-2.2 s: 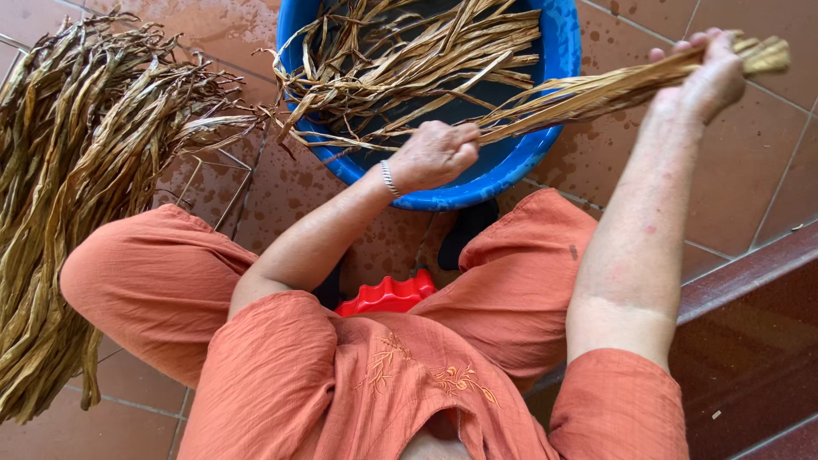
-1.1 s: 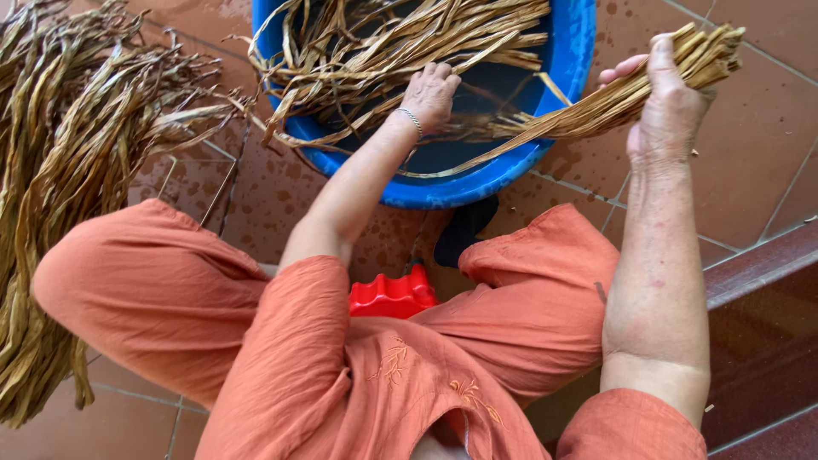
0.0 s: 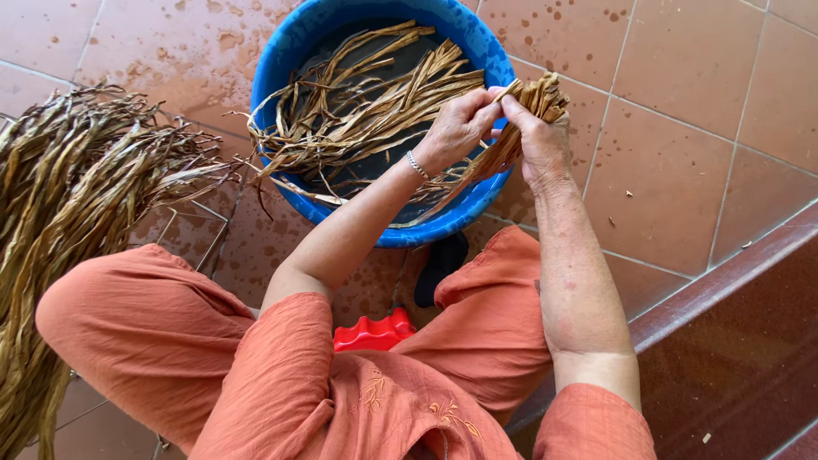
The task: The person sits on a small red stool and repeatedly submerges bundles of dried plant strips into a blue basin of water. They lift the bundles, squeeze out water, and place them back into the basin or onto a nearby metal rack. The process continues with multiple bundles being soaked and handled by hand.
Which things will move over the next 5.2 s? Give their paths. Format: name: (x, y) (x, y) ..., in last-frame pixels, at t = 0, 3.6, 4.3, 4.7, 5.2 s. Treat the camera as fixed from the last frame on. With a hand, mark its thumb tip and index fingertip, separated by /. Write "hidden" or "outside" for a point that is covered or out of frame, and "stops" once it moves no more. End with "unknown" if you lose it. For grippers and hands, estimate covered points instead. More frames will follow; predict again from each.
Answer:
bundle of dried plant strips: (488, 161) (449, 148) (416, 191) (442, 148) (430, 108)
left hand: (499, 106)/(508, 108) (379, 177)/(367, 156) (360, 190)/(361, 190) (384, 184)/(380, 142) (457, 107)/(451, 101)
right hand: (514, 97)/(510, 90) (525, 100)/(523, 102) (454, 146)/(469, 139) (515, 76)/(500, 105) (470, 50)/(467, 50)

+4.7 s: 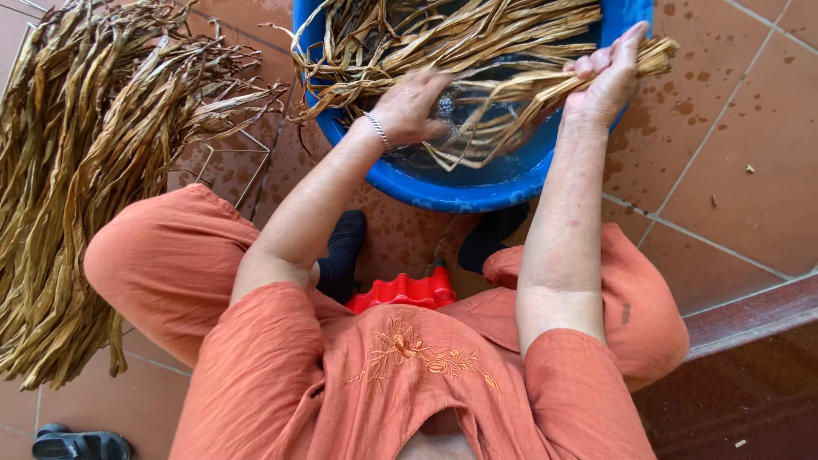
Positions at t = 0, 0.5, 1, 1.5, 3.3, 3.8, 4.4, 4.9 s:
bundle of dried plant strips: (524, 100) (525, 53) (439, 47) (391, 39) (90, 129) hidden hidden hidden
left hand: (444, 133)/(446, 78) (564, 57)/(556, 45) outside/(462, 18) (420, 5)/(409, 20) outside outside/(24, 293) (25, 294)/(28, 295) (65, 223)/(47, 226)
right hand: (659, 5)/(621, 48) outside (402, 72)/(407, 74) (416, 91)/(429, 76) outside (480, 46)/(490, 31) (502, 58)/(513, 43) (553, 82)/(560, 69)

